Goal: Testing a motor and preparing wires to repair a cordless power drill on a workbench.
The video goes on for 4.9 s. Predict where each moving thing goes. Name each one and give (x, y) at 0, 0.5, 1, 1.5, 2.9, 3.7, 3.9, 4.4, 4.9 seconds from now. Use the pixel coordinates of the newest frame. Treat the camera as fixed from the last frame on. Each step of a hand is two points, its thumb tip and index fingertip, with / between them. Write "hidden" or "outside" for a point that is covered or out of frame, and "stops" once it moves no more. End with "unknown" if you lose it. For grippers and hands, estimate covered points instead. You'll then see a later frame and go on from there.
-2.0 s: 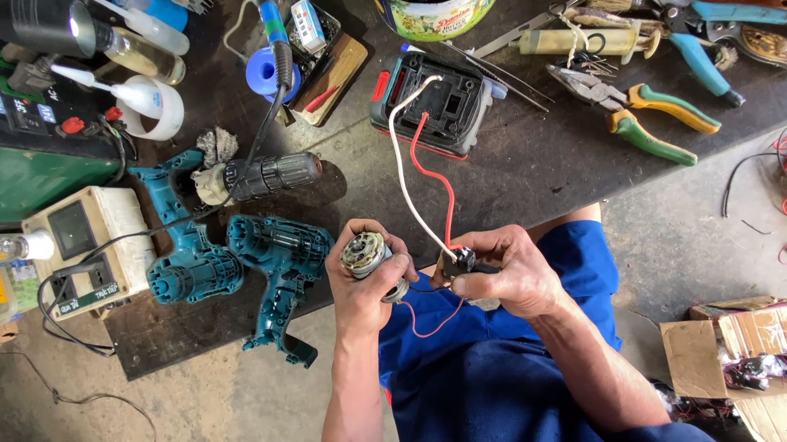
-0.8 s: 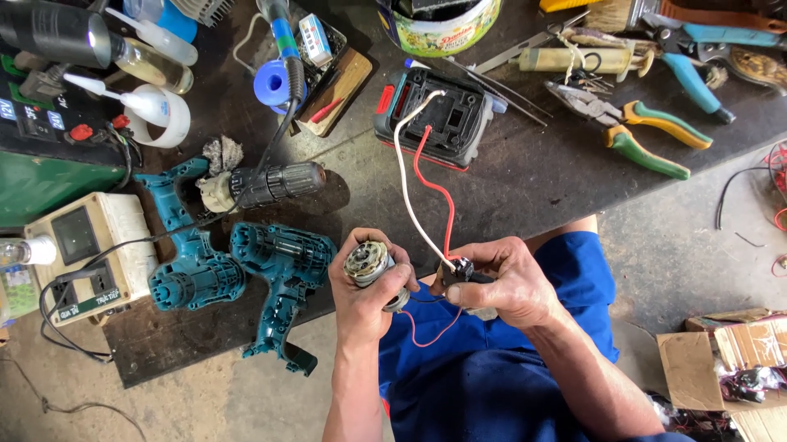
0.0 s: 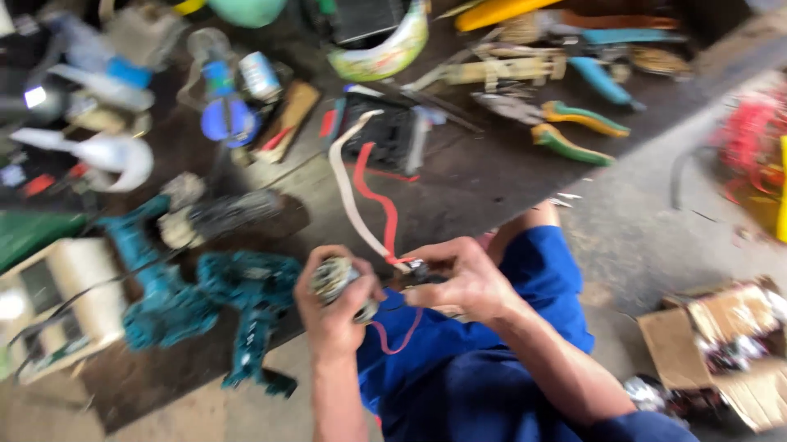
silver DC motor: (339, 284) (344, 281) (345, 282) (345, 284) (340, 193) (329, 188) (330, 193) (333, 204) (335, 214)
black trigger switch with wires: (417, 273) (417, 272) (418, 273) (417, 274) (385, 277) stops
left hand: (371, 279)/(352, 266) (371, 275)/(353, 266) (371, 278)/(351, 264) (371, 280)/(352, 266) (362, 205)/(324, 176) (352, 176)/(327, 129) (403, 184)/(333, 113) (395, 178)/(336, 116) (338, 116)/(340, 113)
right hand: (405, 300)/(393, 271) (404, 298)/(393, 274) (403, 298)/(397, 268) (402, 299)/(396, 268) (439, 292)/(436, 248) (383, 191)/(414, 103) (383, 179)/(415, 82) (384, 178)/(405, 89) (372, 179)/(401, 94)

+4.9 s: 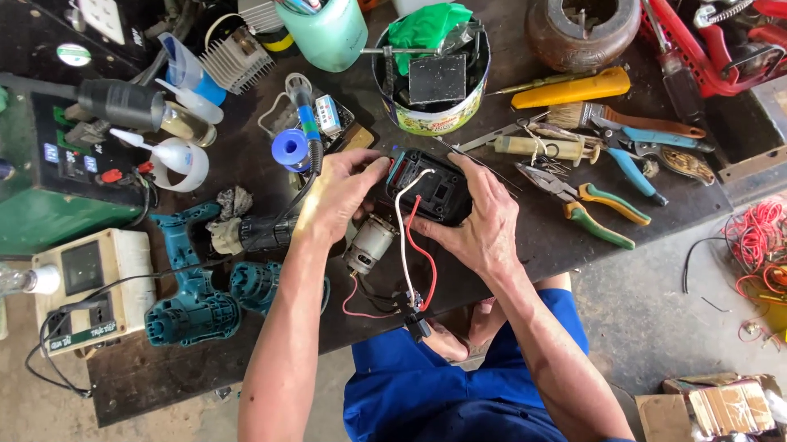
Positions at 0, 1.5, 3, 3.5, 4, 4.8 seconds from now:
black battery adapter plate: (429, 185) (449, 203) (505, 244) stops
black and red battery pack: (418, 188) (417, 189) (420, 212) (407, 203) hidden hidden
left hand: (391, 163)/(392, 159) (390, 173)/(415, 151) (331, 275)/(319, 241) (368, 432)/(367, 423) (379, 420)/(380, 408) (318, 339)/(312, 329)
right hand: (411, 223)/(453, 155) (436, 237)/(490, 186) (511, 275)/(542, 209) (423, 222)/(447, 172) unknown

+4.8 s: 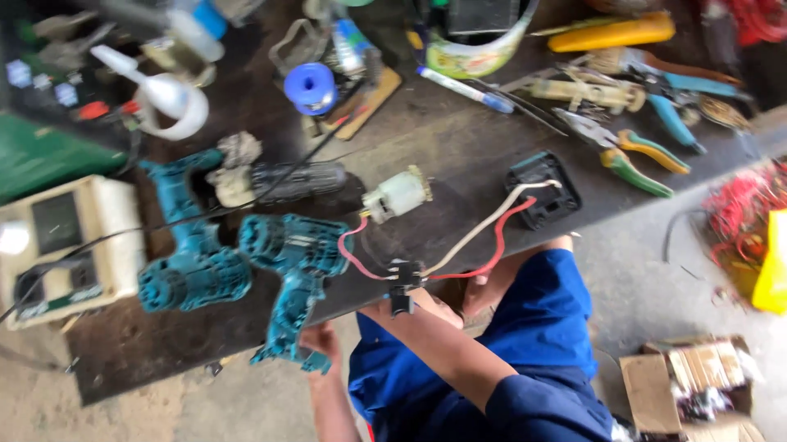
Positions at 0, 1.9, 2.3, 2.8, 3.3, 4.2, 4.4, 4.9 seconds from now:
black trigger switch with wires: (403, 282) (403, 282) (397, 282) (398, 281) (405, 265) (380, 184) (368, 176) (358, 214)
left hand: (320, 308)/(313, 298) (419, 342)/(418, 338) (399, 330)/(391, 320) (400, 312)/(381, 288) (405, 279)/(397, 249) (371, 198)/(373, 199) (358, 190)/(364, 198) (342, 222)/(362, 231)
right hand: (343, 303)/(330, 279) (627, 377)/(621, 360) (440, 296)/(445, 275) (415, 291)/(414, 274) (424, 274)/(418, 249) (544, 217)/(604, 180) (545, 203)/(590, 180) (427, 231)/(428, 212)

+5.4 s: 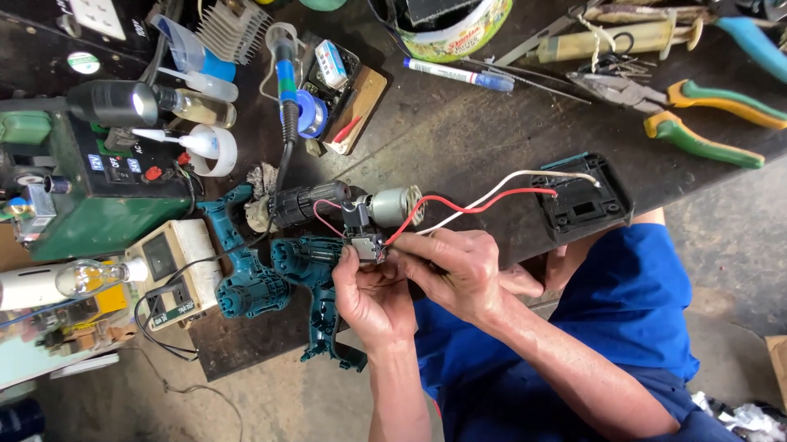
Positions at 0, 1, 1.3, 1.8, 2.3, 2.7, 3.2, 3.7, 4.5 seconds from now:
black trigger switch with wires: (363, 238) (350, 249) (362, 245) (368, 246) (370, 250) (369, 253) (369, 255) stops
blue-handled wire cutters: (753, 31) (753, 31) (753, 31) (755, 20) (531, 309) (454, 286) (447, 289) stops
left hand: (344, 245)/(362, 246) (351, 265)/(367, 260) (359, 265)/(377, 260) (374, 267)/(371, 248) (376, 270)/(375, 244) (376, 274)/(381, 246) (378, 275)/(378, 248) (381, 278)/(383, 251) (389, 276)/(384, 251)
right hand: (397, 254)/(392, 240) (452, 327)/(445, 305) (700, 234)/(704, 224) (738, 51)/outside (523, 326)/(527, 281) (445, 302)/(461, 256) (438, 303)/(452, 257) (436, 302)/(455, 261) (437, 297)/(459, 262)

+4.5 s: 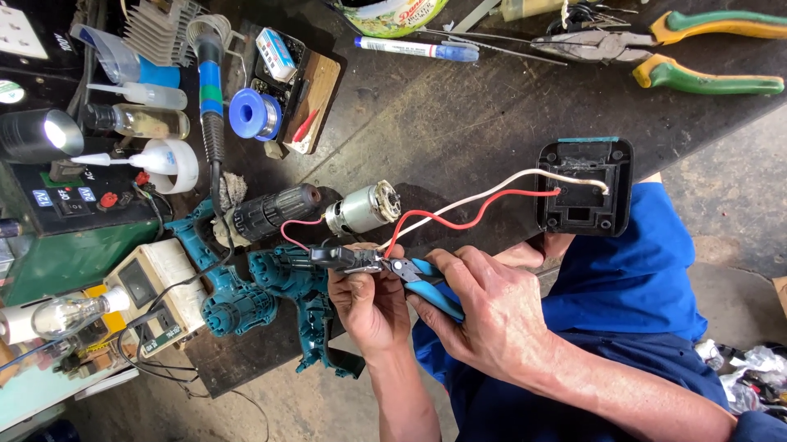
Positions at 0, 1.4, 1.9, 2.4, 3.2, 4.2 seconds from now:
blue-handled wire cutters: (424, 282) (428, 284) (426, 283) (425, 288) (426, 282) (479, 341)
right hand: (415, 298)/(435, 256) (415, 302)/(436, 259) (416, 298)/(438, 265) (410, 302)/(445, 304) (416, 299)/(451, 292) (464, 363)/(470, 350)

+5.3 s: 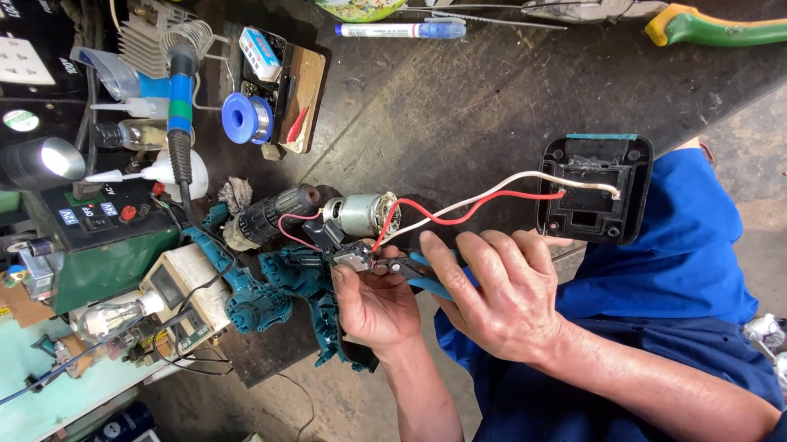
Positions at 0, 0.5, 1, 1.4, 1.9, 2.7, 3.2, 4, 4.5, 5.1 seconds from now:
left hand: (341, 271)/(359, 244) (348, 265)/(350, 236) (347, 267)/(358, 243) (347, 270)/(347, 231) (346, 270)/(360, 244) (344, 271)/(346, 256) (342, 273)/(347, 258) (344, 276)/(348, 256) (350, 276)/(356, 252) (355, 274)/(351, 241)
right hand: (441, 274)/(430, 237) (451, 252)/(422, 231) (448, 253)/(428, 235) (431, 256)/(426, 231) (438, 248)/(430, 234) (438, 258)/(430, 240) (434, 263)/(426, 239) (433, 267)/(425, 240) (428, 276)/(433, 244) (430, 276)/(445, 267)

